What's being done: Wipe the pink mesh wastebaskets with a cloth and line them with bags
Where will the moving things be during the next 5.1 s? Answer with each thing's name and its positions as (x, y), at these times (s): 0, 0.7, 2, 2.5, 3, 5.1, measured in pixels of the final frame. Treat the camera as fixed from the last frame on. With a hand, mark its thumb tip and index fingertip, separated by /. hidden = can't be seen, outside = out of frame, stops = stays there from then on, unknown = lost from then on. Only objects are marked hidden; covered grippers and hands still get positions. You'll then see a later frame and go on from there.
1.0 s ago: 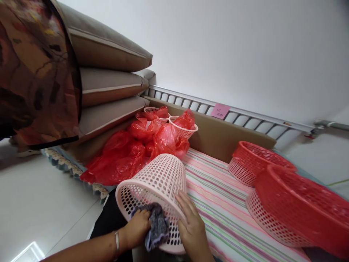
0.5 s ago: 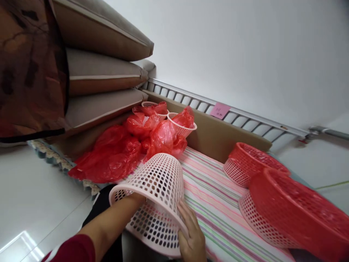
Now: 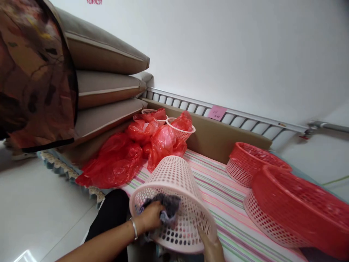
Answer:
pink mesh wastebasket: (172, 201) (176, 191) (174, 189) (177, 189) (180, 189) (197, 193)
gray-purple cloth: (165, 209) (166, 179) (165, 184) (187, 214) (176, 179) (172, 204)
left hand: (161, 223)/(166, 217) (178, 180)/(176, 177) (178, 178)/(176, 173) (205, 227)/(205, 224) (184, 174)/(181, 171) (179, 189)/(193, 180)
right hand: (199, 225)/(200, 215) (197, 218)/(194, 209) (197, 222)/(192, 209) unknown

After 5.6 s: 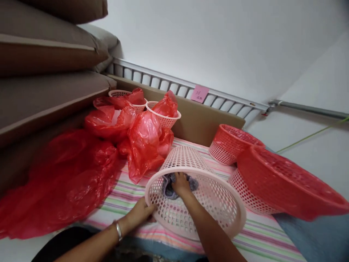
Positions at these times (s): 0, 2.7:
left hand: (160, 203)/(158, 208) (147, 192)/(152, 191)
right hand: (173, 183)/(173, 171) (167, 173)/(166, 171)

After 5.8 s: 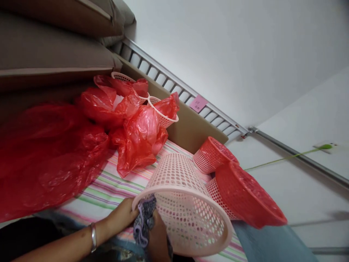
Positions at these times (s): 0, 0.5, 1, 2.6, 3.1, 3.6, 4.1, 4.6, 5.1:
pink mesh wastebasket: (180, 200) (173, 192) (174, 197) (169, 191) (173, 196) (172, 192) (176, 201) (172, 200) (173, 197)
gray-purple cloth: (146, 222) (140, 224) (134, 226) hidden (141, 220) (155, 191) (139, 229) (148, 204) (145, 210)
left hand: (139, 208)/(146, 208) (132, 196)/(142, 179) (132, 192)/(141, 179) (132, 186)/(136, 183) (132, 189)/(141, 178) (132, 194)/(142, 178) (138, 199)/(141, 184) (129, 196)/(141, 190) (131, 195)/(140, 186)

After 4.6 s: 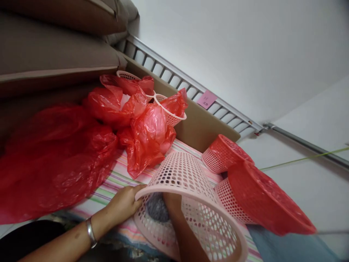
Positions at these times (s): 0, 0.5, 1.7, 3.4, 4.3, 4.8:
gray-purple cloth: (159, 205) (156, 211) (164, 200) (146, 223) (148, 219) (149, 216)
left hand: (140, 198)/(152, 191) (142, 196)/(150, 187) (145, 213)/(152, 202) (138, 198)/(149, 188) (133, 202)/(147, 189) (135, 198)/(145, 185)
right hand: (162, 186)/(164, 180) (159, 191)/(161, 186) (165, 176)/(167, 173) (150, 231)/(151, 209) unknown

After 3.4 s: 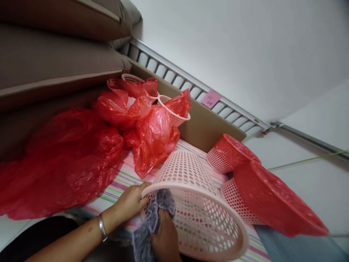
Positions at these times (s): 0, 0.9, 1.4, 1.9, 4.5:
pink mesh wastebasket: (189, 201) (185, 201) (186, 202) (192, 210) (195, 212)
gray-purple cloth: (153, 222) (155, 218) (156, 215) (151, 229) (166, 212)
left hand: (145, 198)/(155, 188) (141, 201)/(154, 189) (143, 197)/(152, 185) (151, 207)/(154, 208) (153, 221)/(159, 213)

